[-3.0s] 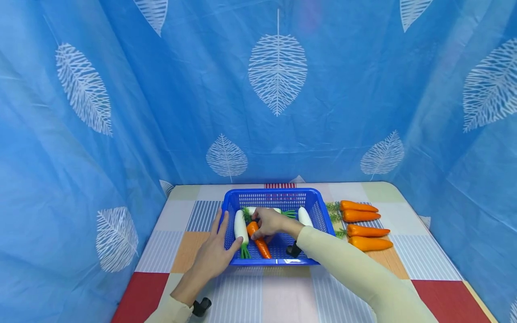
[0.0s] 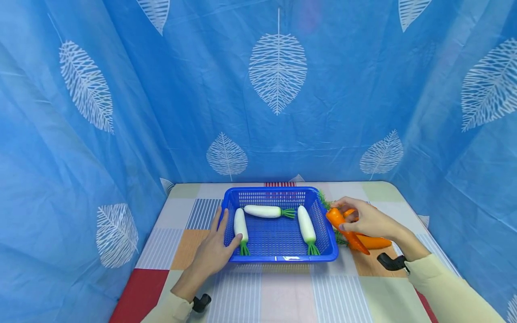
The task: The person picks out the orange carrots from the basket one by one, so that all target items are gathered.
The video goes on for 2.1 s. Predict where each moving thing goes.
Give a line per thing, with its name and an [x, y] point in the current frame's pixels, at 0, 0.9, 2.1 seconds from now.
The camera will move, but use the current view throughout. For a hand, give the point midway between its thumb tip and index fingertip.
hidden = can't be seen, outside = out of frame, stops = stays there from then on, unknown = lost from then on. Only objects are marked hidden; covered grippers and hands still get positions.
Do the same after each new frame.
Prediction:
orange carrot: [346, 229] [375, 244] [374, 256]
right hand: [337, 220] [365, 240] [366, 259]

